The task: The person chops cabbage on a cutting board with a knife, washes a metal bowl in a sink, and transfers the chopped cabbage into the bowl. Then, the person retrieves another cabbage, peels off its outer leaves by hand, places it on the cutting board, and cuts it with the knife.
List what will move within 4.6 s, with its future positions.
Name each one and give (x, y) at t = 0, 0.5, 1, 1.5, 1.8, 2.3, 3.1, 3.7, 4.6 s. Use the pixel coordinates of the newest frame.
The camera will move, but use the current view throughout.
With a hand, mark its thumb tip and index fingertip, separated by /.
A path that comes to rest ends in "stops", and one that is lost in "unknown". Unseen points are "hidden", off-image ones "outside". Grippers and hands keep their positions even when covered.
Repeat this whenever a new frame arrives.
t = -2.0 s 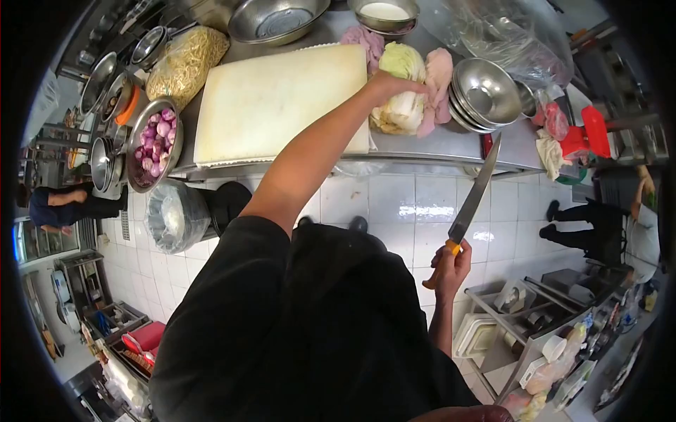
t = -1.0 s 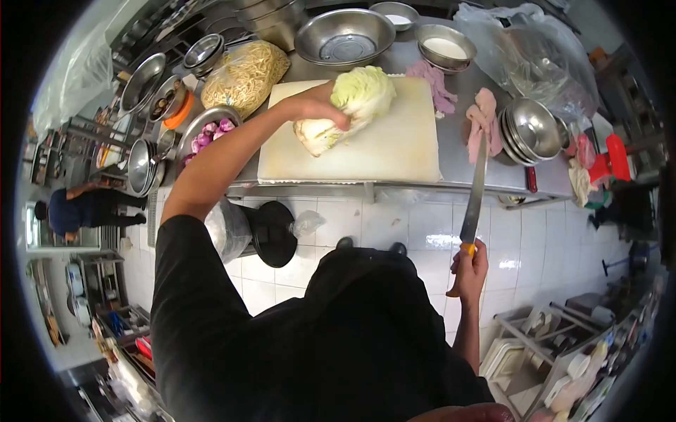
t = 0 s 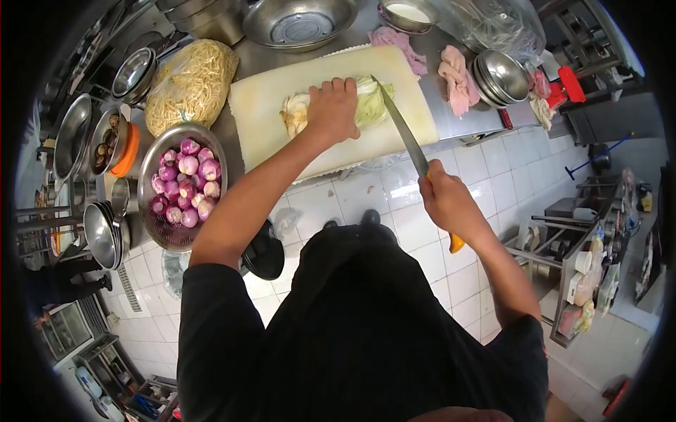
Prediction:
long knife with yellow-orange handle: (418, 158) (404, 139) (404, 133) (451, 155) (421, 167) (332, 86) (311, 75) (311, 138) (292, 138)
cabbage root end: hidden hidden hidden hidden hidden hidden (283, 126) (291, 133) (293, 147)
left hand: (350, 131)/(347, 90) (354, 127)/(345, 87) (353, 129)/(339, 83) (296, 100)/(259, 64) (304, 128)/(293, 102) (299, 121)/(291, 103) (282, 125)/(280, 118) (286, 136)/(285, 126) (284, 145)/(283, 138)
right hand: (424, 181)/(433, 177) (404, 151)/(413, 148) (403, 139)/(412, 141) (464, 188)/(469, 186) (435, 198)/(437, 200) (333, 104)/(334, 109) (315, 94)/(320, 100) (318, 162)/(330, 160) (299, 162)/(311, 158)

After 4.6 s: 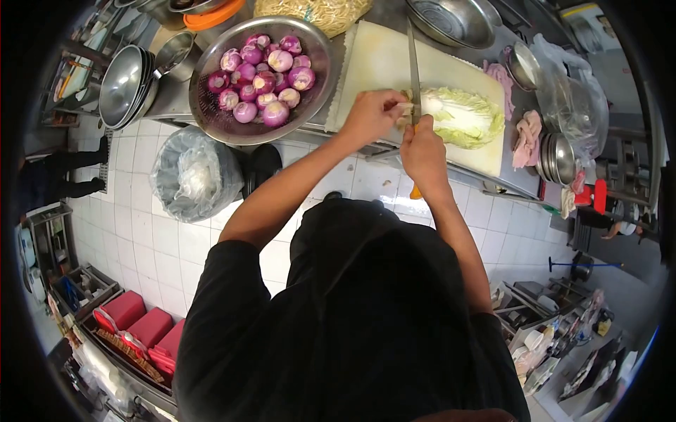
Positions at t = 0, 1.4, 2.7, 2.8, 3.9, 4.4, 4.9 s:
long knife with yellow-orange handle: (415, 103) (451, 109) (503, 209) (502, 201) (465, 151) (505, 173) (483, 173)
napa cabbage: (452, 116) (444, 117) (470, 115) (468, 113) (469, 107) (466, 111) (464, 109)
cabbage root end: (405, 111) (313, 163) hidden hidden hidden hidden hidden
left hand: (399, 105)/(400, 98) (321, 172)/(314, 146) (434, 126)/(454, 86) (436, 125)/(455, 86) (437, 127)/(459, 92) stops
right hand: (410, 127)/(419, 130) (441, 140)/(445, 149) (498, 233)/(501, 236) (498, 226)/(502, 230) (464, 158)/(470, 160) (505, 198)/(509, 199) (480, 195)/(488, 199)

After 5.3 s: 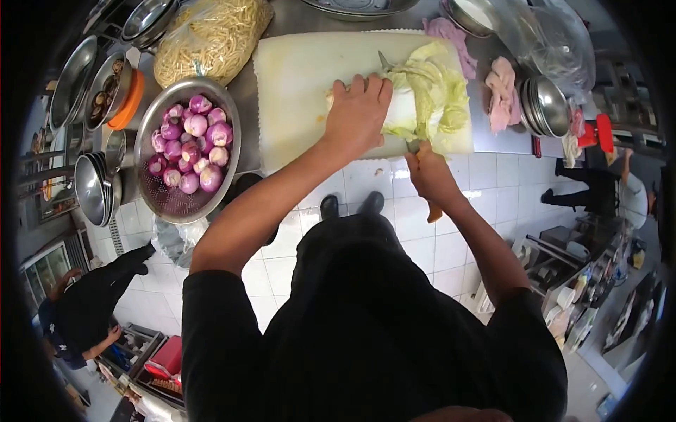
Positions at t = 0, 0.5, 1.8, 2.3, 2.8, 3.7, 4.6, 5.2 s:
long knife with yellow-orange handle: (412, 142) (441, 128) (420, 156) (398, 133) (438, 159) (410, 158) (398, 145) (386, 141)
napa cabbage: (388, 105) (389, 105) (382, 99) (389, 103) (379, 110) (367, 105) (368, 96) (374, 106)
left hand: (373, 136)/(384, 88) (370, 129)/(373, 78) (369, 125)/(368, 83) (370, 131)/(366, 80) (361, 130)/(350, 81) stops
right hand: (408, 157)/(419, 152) (447, 156)/(452, 149) (421, 180)/(432, 175) (397, 147)/(403, 148) (442, 194)/(449, 190) (419, 176)/(428, 175) (409, 171)/(401, 126) (393, 157)/(387, 121)

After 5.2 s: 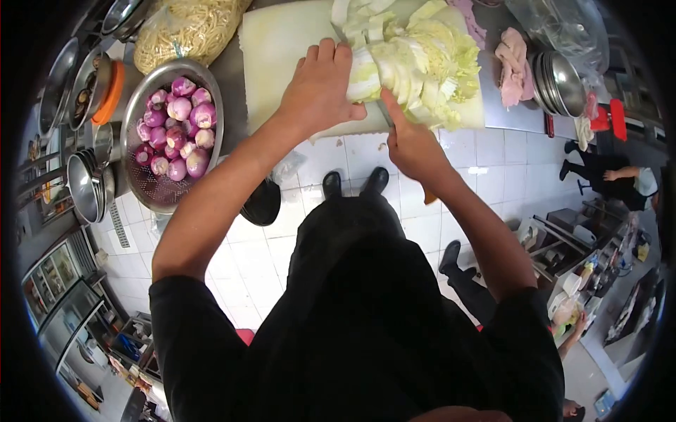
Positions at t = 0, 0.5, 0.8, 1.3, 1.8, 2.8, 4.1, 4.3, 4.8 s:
long knife with yellow-orange handle: (387, 114) (393, 100) (427, 115) (422, 145) (404, 122) (371, 104) (369, 123) (353, 118) (328, 106)
napa cabbage: (370, 74) (360, 61) (360, 63) (373, 66) (377, 66) (358, 74) (389, 54) (393, 50) (396, 50)
left hand: (356, 102)/(345, 50) (360, 98)/(340, 41) (357, 99)/(332, 46) (355, 100)/(334, 48) (351, 97)/(336, 47) (351, 100)/(333, 48) (311, 100)/(283, 81) (288, 65)/(269, 53) (293, 61)/(284, 54)
right hand: (395, 133)/(387, 92) (403, 115)/(391, 74) (439, 140)/(441, 118) (439, 177)/(441, 153) (426, 152)/(410, 93) (381, 118)/(373, 75) (382, 146)/(390, 136) (361, 132)/(369, 124) (341, 135)/(345, 118)

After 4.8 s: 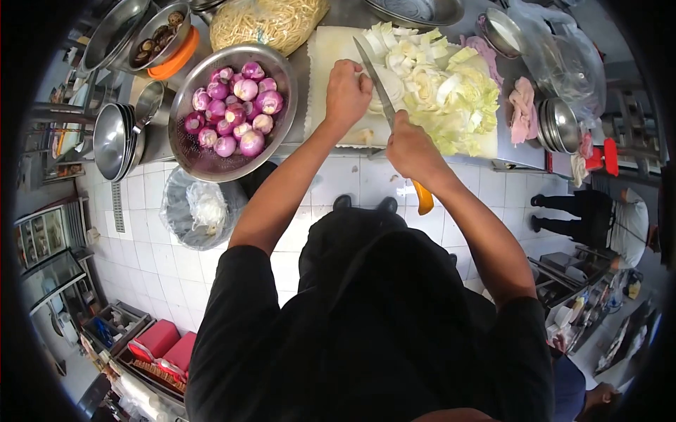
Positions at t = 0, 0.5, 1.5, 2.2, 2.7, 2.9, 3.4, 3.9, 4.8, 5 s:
long knife with yellow-orange handle: (390, 116) (378, 114) (414, 131) (454, 192) (456, 193) (445, 192) (425, 188) (428, 155) (444, 198) (447, 203)
white cabbage stem chunk: hidden (359, 89) (337, 62) (327, 67) stops
white cabbage stem chunk: hidden (384, 84) (384, 84) (361, 60) (365, 63) stops
small cabbage scraps: hidden hidden hidden (395, 108) (394, 115) (389, 119) (388, 126) (372, 95) stops
left hand: (363, 76)/(357, 68) (356, 77)/(342, 66) (337, 76)/(326, 49) (374, 97)/(385, 76) (398, 113)/(392, 113) (384, 110)/(380, 103) (390, 130)/(389, 123) (394, 131)/(394, 126) (394, 115)/(398, 84) (371, 144)/(379, 105)
right hand: (398, 141)/(401, 129) (379, 131)/(387, 121) (417, 150)/(422, 146) (457, 217)/(462, 214) (460, 218)/(464, 213) (452, 213)/(456, 207) (435, 215)/(437, 209) (433, 178)/(438, 171) (453, 225)/(454, 218) (454, 231)/(456, 225)

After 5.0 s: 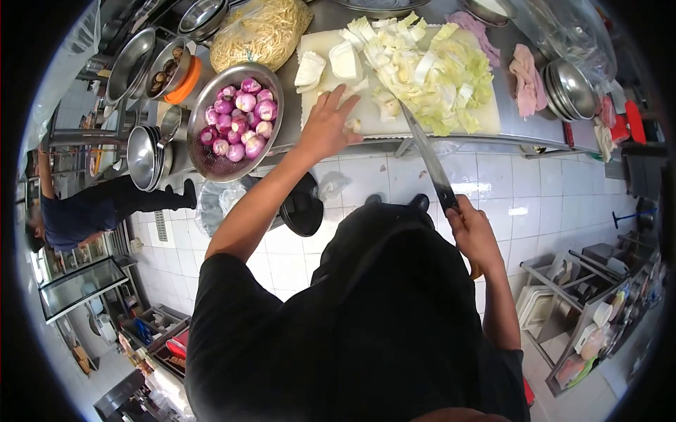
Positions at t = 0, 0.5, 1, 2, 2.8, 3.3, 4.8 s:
long knife with yellow-orange handle: (440, 184) (433, 181) (452, 178) (508, 180) (526, 224) (534, 236) (404, 171)
small cabbage scraps: (357, 89) (358, 103) (342, 131) (273, 212) hidden hidden hidden
left hand: (357, 134)/(358, 96) (369, 111)/(368, 93) (342, 144)/(352, 134) (282, 211)/(282, 210) (329, 166)/(331, 167) (349, 166)/(340, 161) (374, 133)/(372, 88)
right hand: (451, 213)/(454, 207) (441, 205)/(444, 199) (456, 211)/(454, 210) (502, 199)/(498, 201) (518, 239)/(512, 237) (530, 247)/(525, 247) (406, 194)/(411, 185)

